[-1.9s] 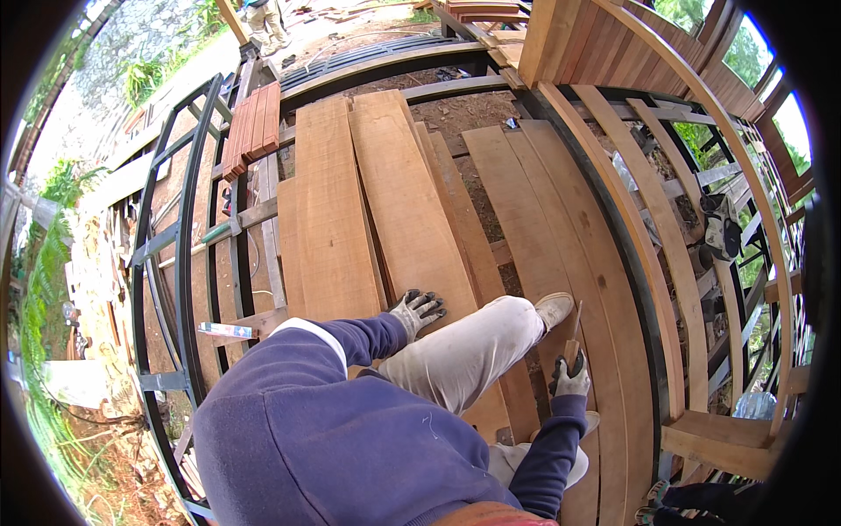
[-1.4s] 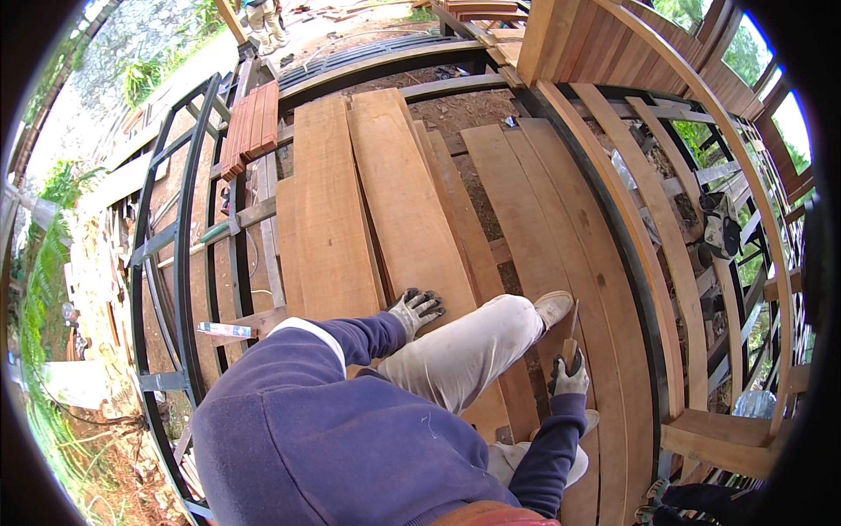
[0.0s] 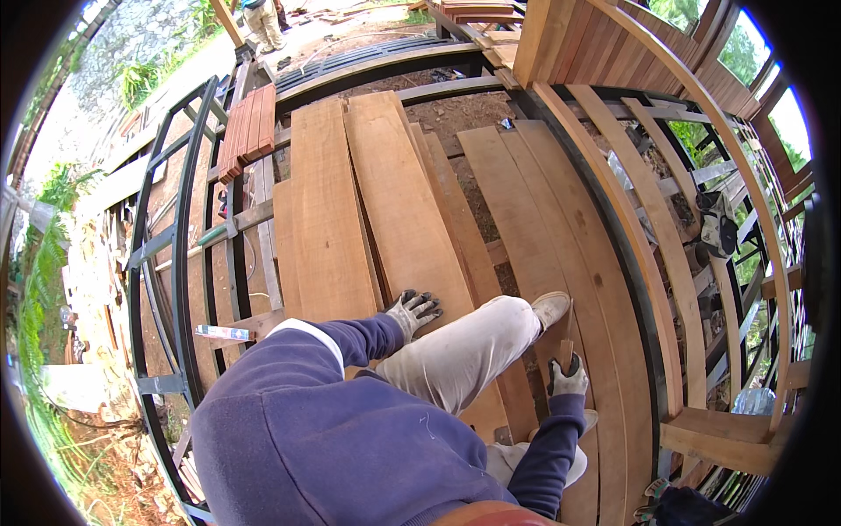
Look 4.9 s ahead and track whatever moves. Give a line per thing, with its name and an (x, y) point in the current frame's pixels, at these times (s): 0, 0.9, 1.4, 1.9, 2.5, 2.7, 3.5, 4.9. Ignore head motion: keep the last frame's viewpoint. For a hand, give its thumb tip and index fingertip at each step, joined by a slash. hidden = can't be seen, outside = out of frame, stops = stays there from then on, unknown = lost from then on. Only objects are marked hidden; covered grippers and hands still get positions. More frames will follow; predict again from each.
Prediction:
metal file with wooden handle: (566, 341) (570, 340) (568, 342) (569, 341) (568, 341) (567, 340) (566, 342) (595, 475)
right hand: (556, 362)/(574, 352) (560, 362)/(572, 356) (561, 363)/(571, 356) (561, 363)/(571, 355) (554, 364)/(570, 356) (554, 364)/(569, 357) (553, 365)/(570, 357) (575, 476)/(577, 477)

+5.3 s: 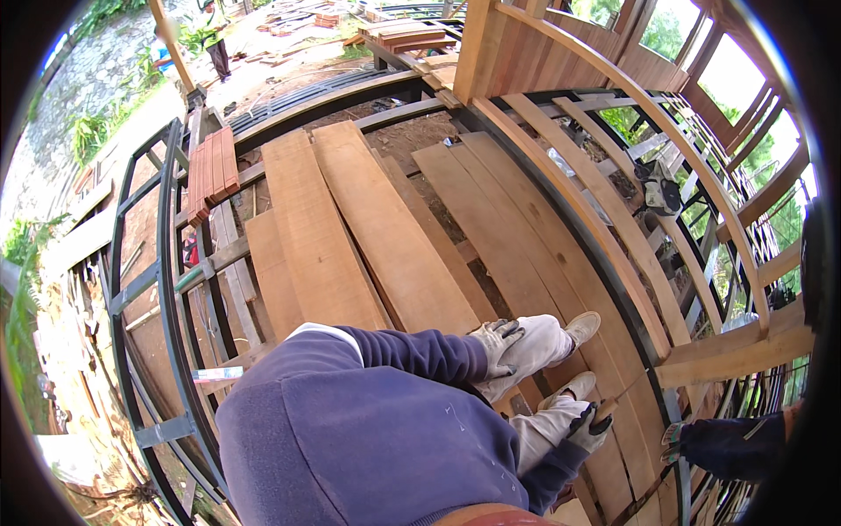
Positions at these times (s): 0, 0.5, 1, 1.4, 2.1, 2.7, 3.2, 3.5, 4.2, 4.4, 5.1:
metal file with wooden handle: (614, 401) (598, 471) outside (546, 524) (542, 450) (528, 448) (530, 444) (530, 441) (527, 437) (523, 437) (534, 435)
rusty hand saw with reddish-brown handle: hidden (540, 405) (548, 449) (551, 456) stops
left hand: (511, 370)/(521, 329) (517, 386)/(539, 365) (514, 412)/(532, 394) (511, 416)/(534, 399) (513, 415)/(534, 402) (516, 420)/(535, 410) (517, 418)/(528, 409) (521, 418)/(526, 410) (521, 419)/(518, 412) stops
right hand: (595, 407)/(599, 408) (580, 466)/(590, 462) outside (517, 511)/(538, 523) (529, 459)/(542, 462) (515, 458)/(529, 459) (518, 455)/(533, 454) (517, 452)/(531, 450) (514, 447)/(523, 447) (512, 445)/(518, 447) (523, 444)/(534, 445)

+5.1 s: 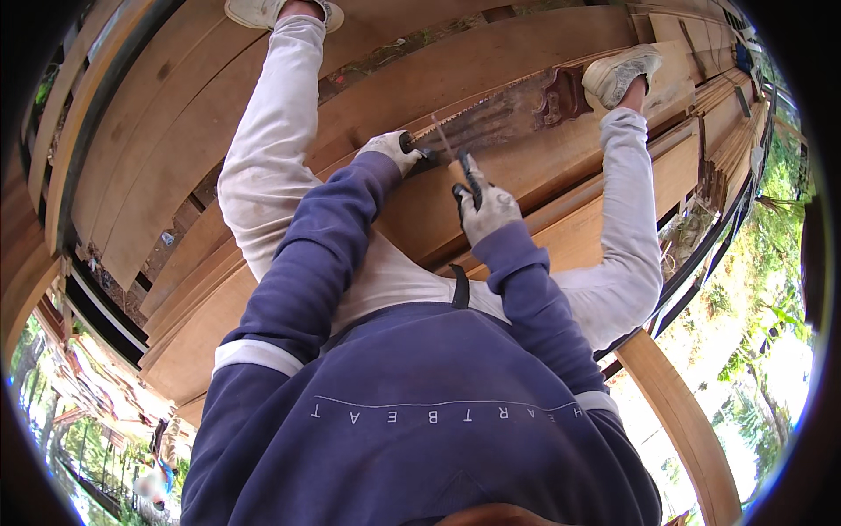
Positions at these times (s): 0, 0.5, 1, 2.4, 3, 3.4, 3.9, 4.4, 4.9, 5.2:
metal file with wooden handle: (453, 160) (445, 160) (484, 148) (439, 172) (430, 162) (470, 136) (444, 149) (439, 135) (454, 156) (450, 160)
rusty hand saw with reddish-brown handle: (507, 113) (509, 114) (504, 114) (496, 118) (500, 106) (513, 108) (509, 124) (505, 122) (506, 128) (506, 131)
left hand: (420, 153)/(409, 146) (419, 155)/(407, 147) (419, 151)/(406, 134) (396, 167)/(387, 155) (402, 166)/(390, 137) (411, 129)/(395, 120) (409, 136)/(393, 127) (399, 153)/(381, 116) (402, 171)/(392, 140) (400, 168)/(393, 142)
right hand: (465, 192)/(472, 158) (450, 185)/(459, 155) (488, 178)/(505, 163) (454, 198)/(457, 162) (440, 182)/(452, 149) (463, 161)/(484, 137) (440, 176)/(466, 147) (437, 158)/(461, 128) (464, 185)/(472, 149) (470, 188)/(469, 154)

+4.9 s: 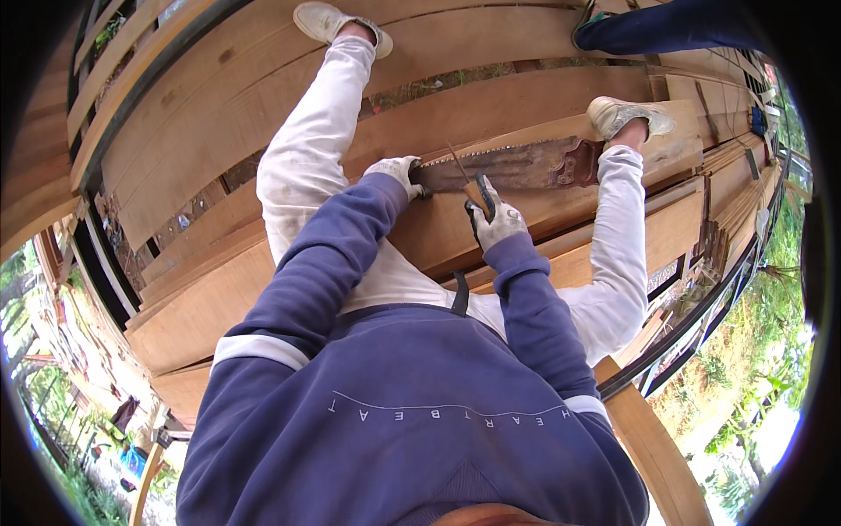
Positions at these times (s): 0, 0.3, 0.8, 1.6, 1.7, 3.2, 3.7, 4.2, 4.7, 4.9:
metal file with wooden handle: (469, 183) (465, 184) (457, 192) (457, 188) (457, 191) (458, 191) (457, 196) (463, 176) (454, 196) (443, 169)
rusty hand saw with reddish-brown handle: (519, 166) (518, 167) (519, 168) (522, 168) (522, 168) (521, 167) (521, 169) (521, 168) (518, 169) (543, 181)
left hand: (421, 190)/(416, 162) (420, 187)/(417, 164) (422, 184)/(415, 170) (428, 184)/(419, 172) (428, 184)/(418, 172) (428, 182)/(418, 176) (427, 183)/(418, 176) (429, 183)/(421, 170) (420, 172)/(412, 166) (399, 165)/(387, 143)
right hand: (474, 209)/(486, 179) (479, 212)/(482, 182) (471, 220)/(472, 194) (462, 218)/(477, 194) (464, 220)/(478, 196) (467, 218)/(471, 192) (460, 222)/(468, 199) (462, 202)/(470, 170) (451, 212)/(454, 178) (442, 181)/(445, 148)

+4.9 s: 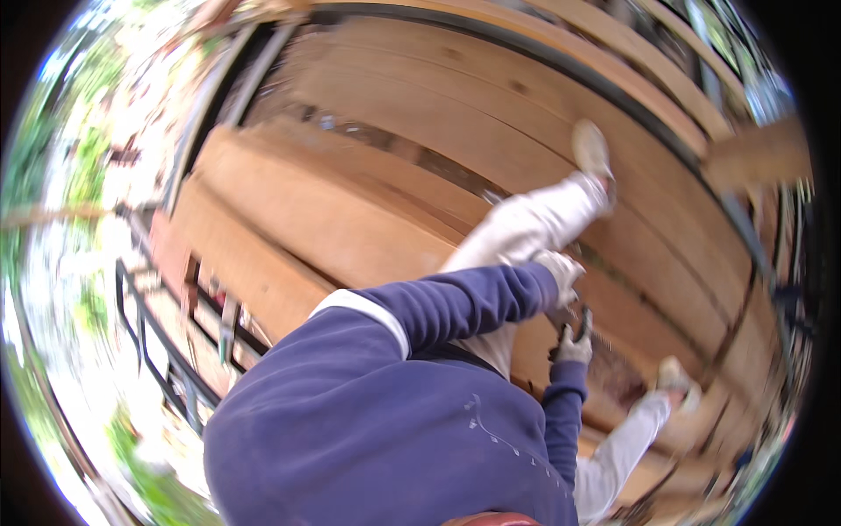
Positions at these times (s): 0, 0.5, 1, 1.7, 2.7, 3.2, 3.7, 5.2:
metal file with wooden handle: (576, 320) (583, 222) (554, 192) (526, 178) (547, 243) (534, 324) (550, 331) (565, 345)
left hand: (571, 295)/(574, 275) (520, 272)/(523, 259) (533, 260)/(538, 223) (525, 267)/(530, 227) (506, 248)/(514, 232) (519, 286)/(530, 279) (546, 293)/(562, 285) (545, 312)/(551, 293)
right hand: (569, 326)/(588, 310) (577, 239)/(596, 203) (545, 207)/(556, 178) (528, 206)/(532, 173) (538, 272)/(562, 232) (522, 339)/(562, 303) (529, 388)/(559, 369) (554, 369)/(572, 355)

